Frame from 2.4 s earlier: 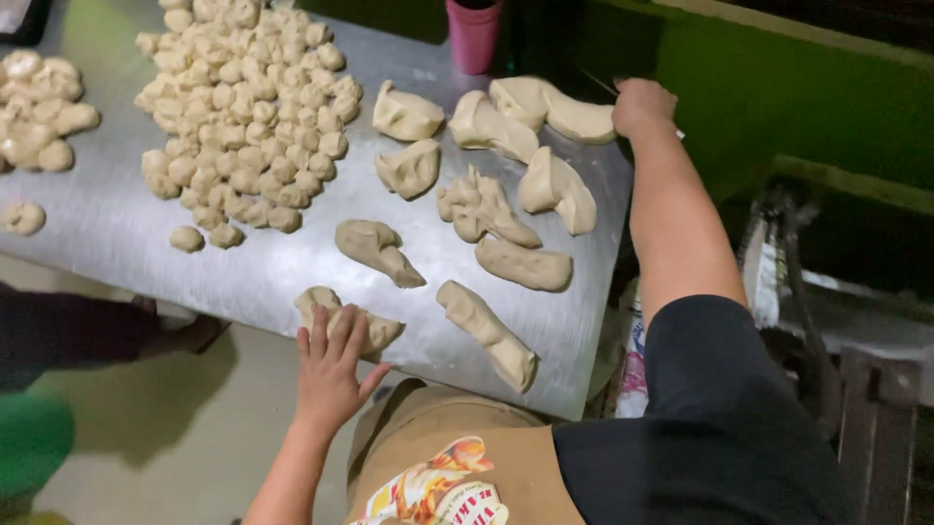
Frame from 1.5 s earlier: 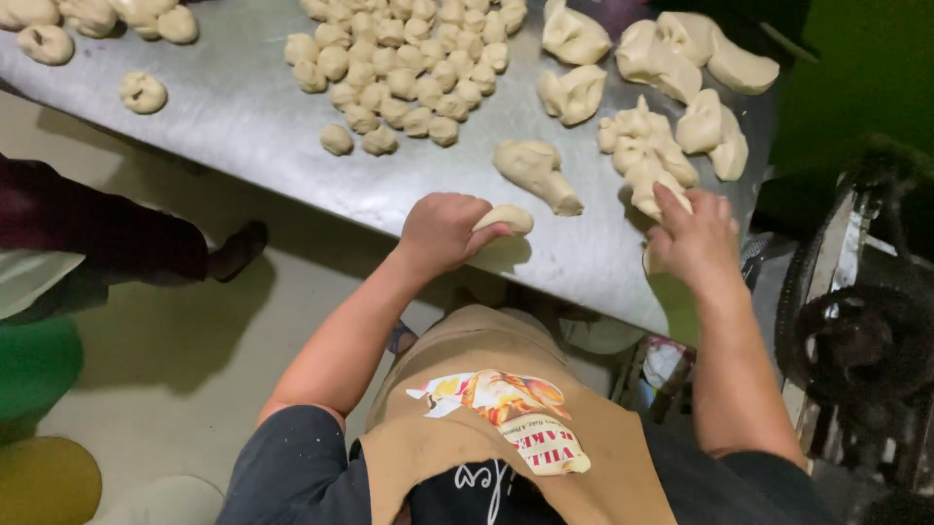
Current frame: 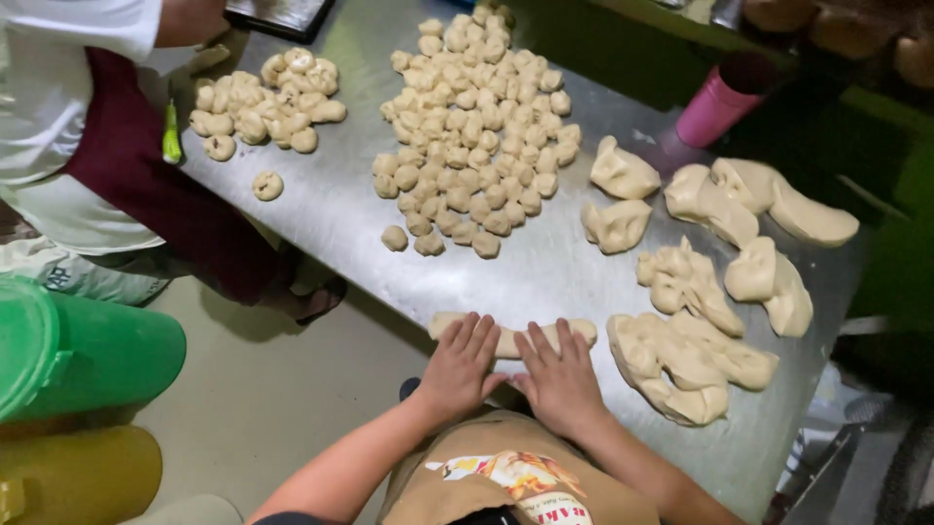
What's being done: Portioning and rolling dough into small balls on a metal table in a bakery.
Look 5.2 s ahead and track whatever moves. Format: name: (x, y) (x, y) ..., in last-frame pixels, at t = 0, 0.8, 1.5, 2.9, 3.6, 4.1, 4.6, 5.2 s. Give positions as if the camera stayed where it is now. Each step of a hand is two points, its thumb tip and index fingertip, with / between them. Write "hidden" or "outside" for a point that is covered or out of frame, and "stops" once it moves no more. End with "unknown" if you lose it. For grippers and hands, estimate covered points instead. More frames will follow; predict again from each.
dough piece: (511, 337) (492, 303) (468, 328) (477, 299) (429, 312) (442, 299) (453, 295) (455, 317)
left hand: (507, 376)/(500, 328) (474, 297)/(462, 240) (543, 375)/(544, 337) (496, 269)/(496, 267) (505, 286)/(492, 288) (464, 309)/(473, 241) (464, 272)/(452, 266) (488, 299)/(475, 290)
right hand: (517, 376)/(518, 334) (526, 291)/(559, 269) (528, 366)/(528, 342) (483, 291)/(495, 311) (474, 257)/(491, 279) (463, 279)/(459, 269) (459, 323)/(465, 334) (471, 270)/(463, 268)

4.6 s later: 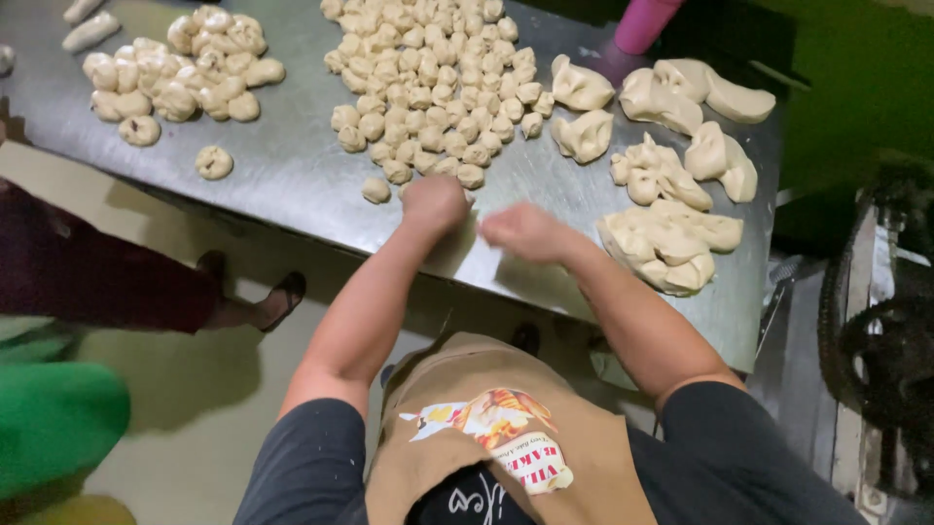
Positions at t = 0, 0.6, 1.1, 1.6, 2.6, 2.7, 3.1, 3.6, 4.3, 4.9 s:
dough piece: (455, 226) (465, 244) (487, 215) (509, 184) (490, 179) (490, 178) (486, 177) (475, 175) (460, 171) (437, 193)
left hand: (463, 199)/(447, 199) (492, 221)/(474, 219) (520, 188)/(478, 168) (525, 202)/(515, 193) (512, 164)/(504, 182) (486, 155)/(482, 167) (494, 194)/(493, 164) (473, 141)/(451, 152) (465, 194)/(448, 184) (443, 185)/(428, 201)
right hand: (484, 235)/(488, 249) (475, 190)/(464, 193) (511, 157)/(522, 117) (514, 144)/(513, 163) (501, 161)/(516, 183) (505, 189)/(511, 211) (499, 160)/(490, 153) (505, 157)/(497, 155) (473, 173)/(455, 132) (543, 57)/(546, 63)

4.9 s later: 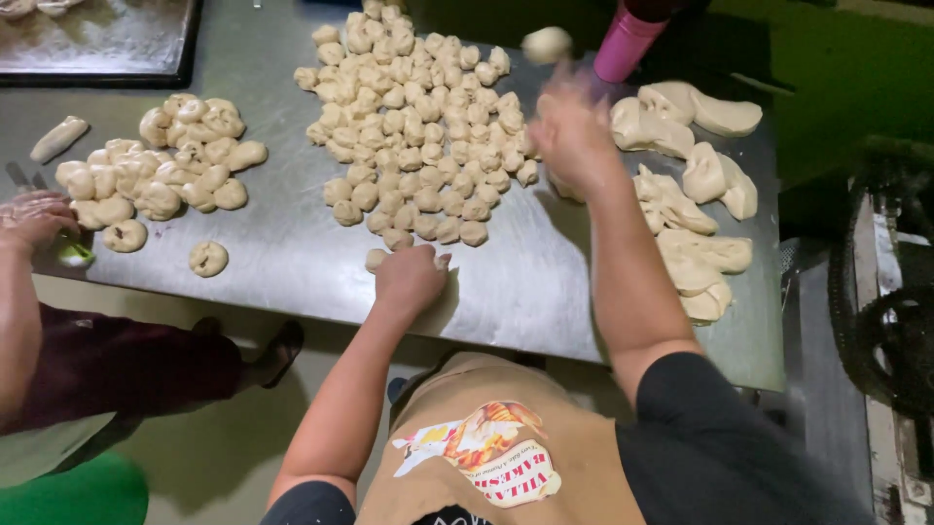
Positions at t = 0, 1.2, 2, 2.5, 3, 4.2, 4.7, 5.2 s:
folded dough lump: hidden (512, 301) hidden hidden (550, 282) hidden (497, 240) (504, 240)
left hand: (444, 255)/(429, 271) (534, 338)/(522, 286) unknown
right hand: (531, 123)/(533, 125) (506, 304)/(514, 271) (469, 245)/(468, 227) unknown

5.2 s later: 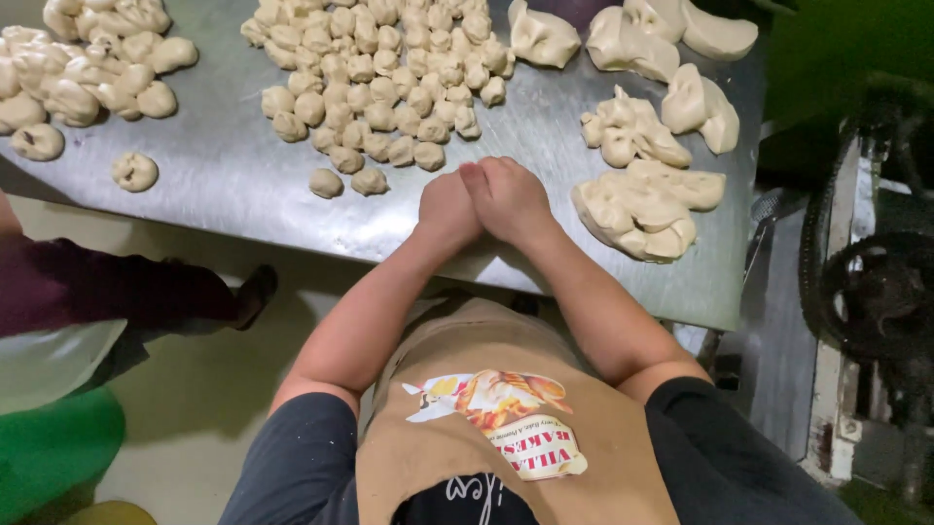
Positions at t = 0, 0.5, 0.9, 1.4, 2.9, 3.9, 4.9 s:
folded dough lump: (478, 184) (485, 184) (442, 235) (434, 222) (390, 260) (406, 262) (409, 285)
left hand: (493, 190)/(482, 198) (489, 205)/(461, 139) (499, 211)/(485, 215) (436, 241)/(424, 178) (390, 263)/(374, 262) (402, 263)/(386, 274) (443, 279)/(429, 267)
right hand: (466, 168)/(483, 166) (495, 177)/(481, 156) (471, 186)/(487, 205) (433, 217)/(429, 198) (398, 336)/(418, 328) (405, 290)/(395, 266) unknown

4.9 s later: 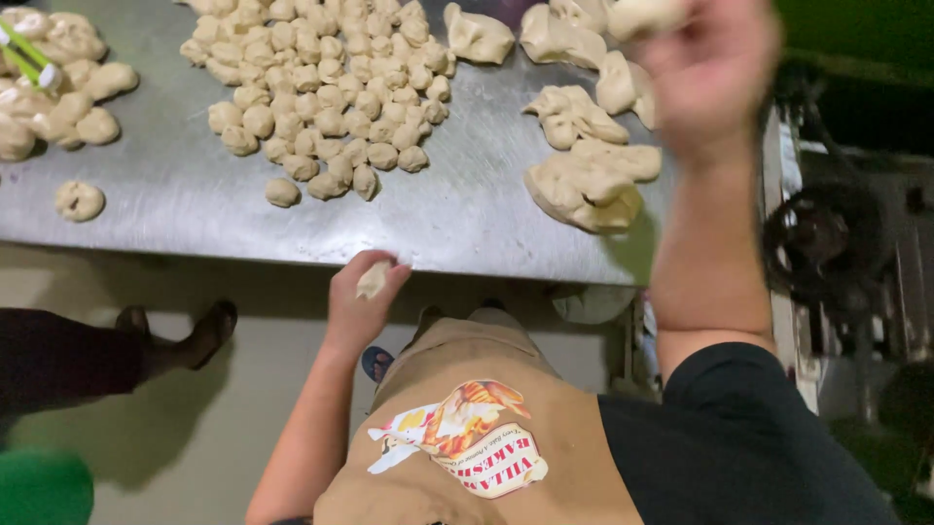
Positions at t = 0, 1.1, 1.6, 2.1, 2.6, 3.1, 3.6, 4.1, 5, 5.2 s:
tapered dough strip: (572, 190) (572, 190) (572, 190) (572, 190) (572, 190) (573, 191) (554, 263) (467, 239) (471, 207) (472, 211)
folded dough lump: (374, 279) (469, 257) (376, 282) (282, 308) (287, 383) hidden hidden hidden hidden hidden
left hand: (405, 268)/(391, 259) (475, 265)/(451, 264) (378, 268)/(388, 287) (282, 311)/(283, 323) (330, 372)/(297, 387) (544, 206)/(538, 193) (567, 281)/(543, 286) (491, 267)/(454, 220) (481, 202)/(446, 144) (477, 188)/(457, 154)

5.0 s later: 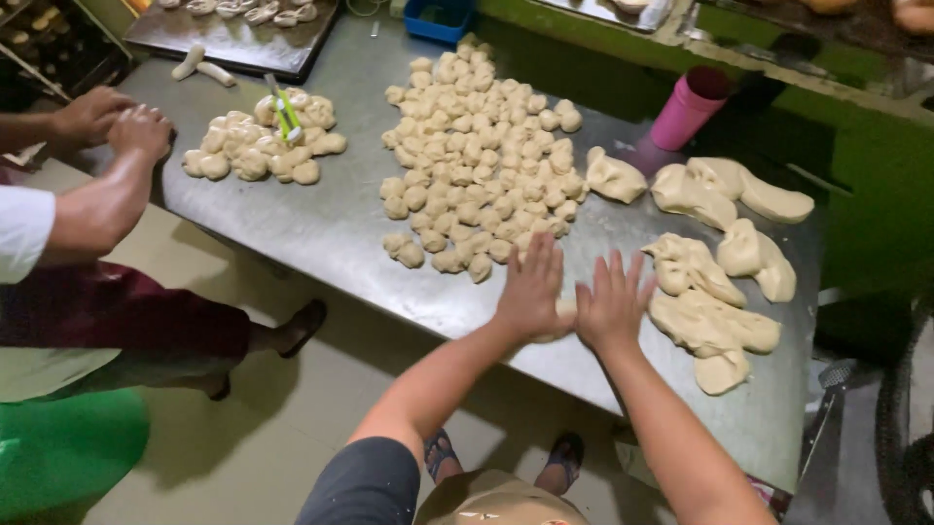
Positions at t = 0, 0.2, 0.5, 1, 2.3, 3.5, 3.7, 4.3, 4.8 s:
tapered dough strip: (562, 314) (562, 318) (566, 342) (560, 318) (414, 303) (387, 289) (406, 238) (387, 288) (381, 267)
left hand: (574, 313)/(558, 254) (574, 300)/(565, 264) (573, 361)/(566, 323) (563, 332)/(538, 300) (438, 259)/(403, 267) (392, 239)/(378, 241) (422, 243)/(373, 201) (384, 249)/(376, 258) (397, 261)/(400, 234)
right hand: (575, 286)/(599, 261) (562, 283)/(579, 249) (569, 361)/(573, 322) (587, 347)/(598, 303) (447, 276)/(445, 280) (382, 291)/(393, 283) (385, 216)/(394, 199) (377, 278)/(408, 288) (381, 240)/(368, 235)

